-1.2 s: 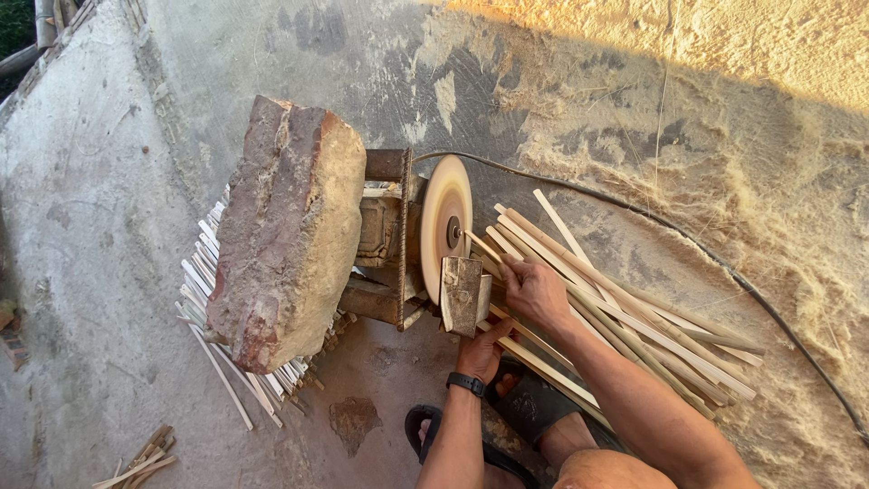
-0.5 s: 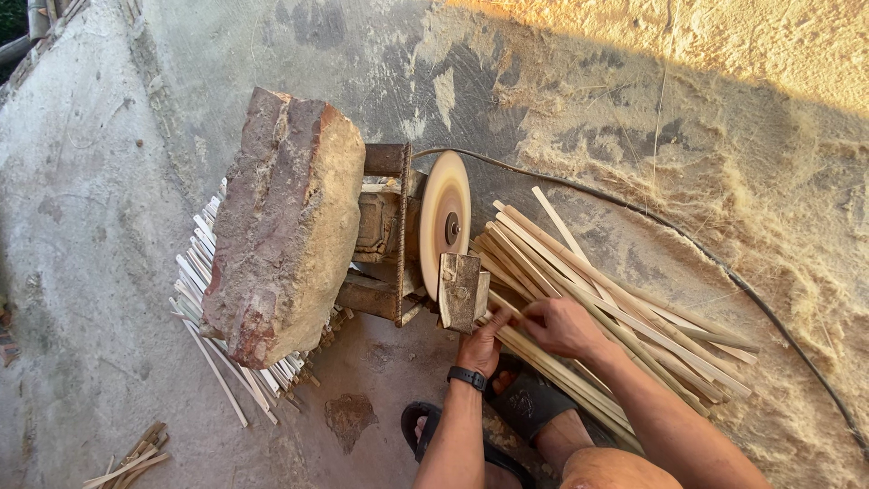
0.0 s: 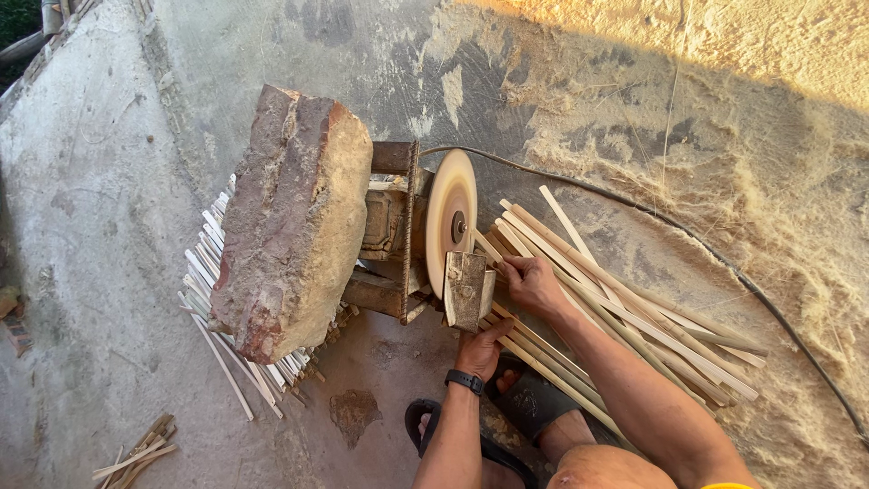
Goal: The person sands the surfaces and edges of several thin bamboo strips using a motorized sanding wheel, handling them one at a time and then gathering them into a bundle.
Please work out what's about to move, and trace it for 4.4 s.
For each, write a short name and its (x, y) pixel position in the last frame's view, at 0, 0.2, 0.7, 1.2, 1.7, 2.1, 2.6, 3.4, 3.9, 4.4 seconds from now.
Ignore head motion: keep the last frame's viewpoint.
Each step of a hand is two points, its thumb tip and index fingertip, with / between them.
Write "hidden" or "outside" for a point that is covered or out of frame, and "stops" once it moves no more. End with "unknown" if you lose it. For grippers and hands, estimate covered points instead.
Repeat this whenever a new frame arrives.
thin bamboo strip: hidden hidden (575, 360) (553, 307) (550, 308) (568, 308) hidden hidden hidden hidden
thin bamboo strip: hidden hidden hidden (560, 355) (554, 347) (563, 353) (578, 357) (557, 316) hidden hidden
thin bamboo strip: (557, 382) (555, 377) (561, 385) (557, 377) (556, 377) (557, 377) (566, 385) (547, 353) (577, 356) (548, 329)
left hand: (509, 325)/(501, 305) (511, 322)/(507, 308) (516, 317)/(509, 304) (515, 325)/(506, 306) (514, 315)/(509, 305) (516, 316)/(511, 307) (513, 308)/(515, 304) (519, 324)/(519, 320) (519, 312)/(521, 309) (516, 319)/(520, 317)
right hand: (501, 265)/(497, 260) (500, 263)/(504, 258) (529, 314)/(536, 308) (506, 262)/(503, 257) (504, 266)/(499, 258) (515, 269)/(514, 259) (533, 320)/(535, 319) (505, 266)/(507, 256) (539, 326)/(541, 326) (506, 277)/(504, 272)

